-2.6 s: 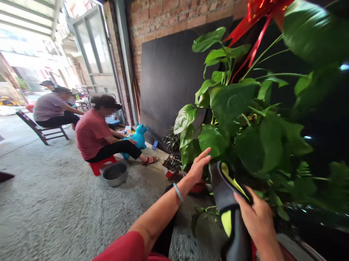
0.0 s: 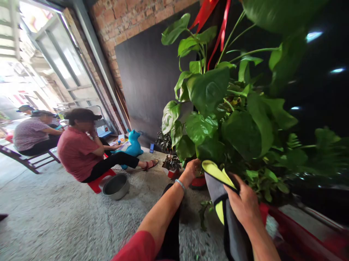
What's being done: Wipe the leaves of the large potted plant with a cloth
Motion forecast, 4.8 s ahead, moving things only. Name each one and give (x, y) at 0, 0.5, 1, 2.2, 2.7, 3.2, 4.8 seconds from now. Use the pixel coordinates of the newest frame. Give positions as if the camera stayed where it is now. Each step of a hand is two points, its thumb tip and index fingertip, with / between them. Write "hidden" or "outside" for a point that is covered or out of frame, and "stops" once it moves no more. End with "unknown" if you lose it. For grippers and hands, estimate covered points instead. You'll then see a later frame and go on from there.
grey and yellow cloth: (224, 199) (224, 221) (204, 200) hidden (212, 169) (211, 168) (204, 170)
right hand: (224, 182)/(223, 173) (233, 217)/(233, 211) (203, 229)/(195, 214) (223, 169)/(222, 164) (221, 175)/(222, 169) (224, 170)/(223, 165) (240, 173)/(241, 169)

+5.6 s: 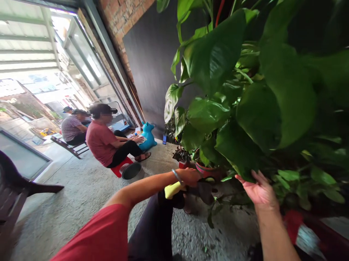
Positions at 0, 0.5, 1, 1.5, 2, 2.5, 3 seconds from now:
grey and yellow cloth: (197, 188) (177, 164) (169, 166) (194, 129) (245, 159) (274, 159) hidden
left hand: (196, 183)/(200, 181) (174, 156)/(178, 153) (168, 160)/(172, 158) (193, 122)/(195, 121) (241, 148)/(246, 142) (271, 150)/(287, 148) unknown
right hand: (251, 171)/(254, 166) (243, 171)/(246, 168) unknown

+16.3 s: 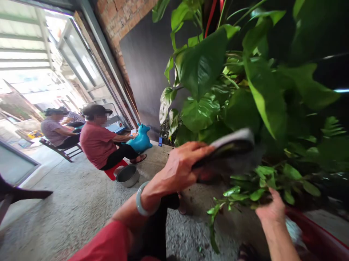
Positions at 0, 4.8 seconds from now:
grey and yellow cloth: (225, 156) (193, 132)
left hand: (204, 160)/(218, 148) (172, 190)/(172, 180)
right hand: (266, 187)/(265, 184) (191, 136)/(196, 133)

